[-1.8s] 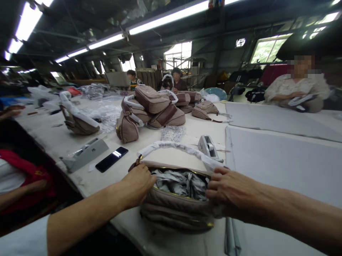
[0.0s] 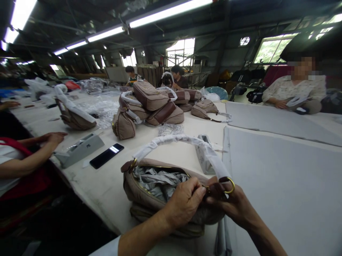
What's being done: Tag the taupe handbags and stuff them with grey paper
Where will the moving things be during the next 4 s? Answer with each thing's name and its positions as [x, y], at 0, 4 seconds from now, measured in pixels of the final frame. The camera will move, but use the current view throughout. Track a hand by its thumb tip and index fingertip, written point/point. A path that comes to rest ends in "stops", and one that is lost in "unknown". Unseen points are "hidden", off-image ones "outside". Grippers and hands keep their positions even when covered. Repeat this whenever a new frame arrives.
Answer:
left hand: [203, 189]/[198, 198] [128, 197]/[132, 180]

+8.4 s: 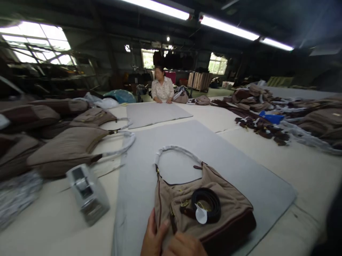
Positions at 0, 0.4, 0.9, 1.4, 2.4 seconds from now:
flat taupe handbag: [203, 212] outside hidden hidden hidden
coiled dark brown strap with white tag: [206, 205] outside outside outside outside
grey paper sheet: [200, 167] [200, 167] [200, 167] [200, 167] [196, 186]
right hand: [171, 237]/[176, 243] outside outside outside/[91, 249] outside/[171, 253]

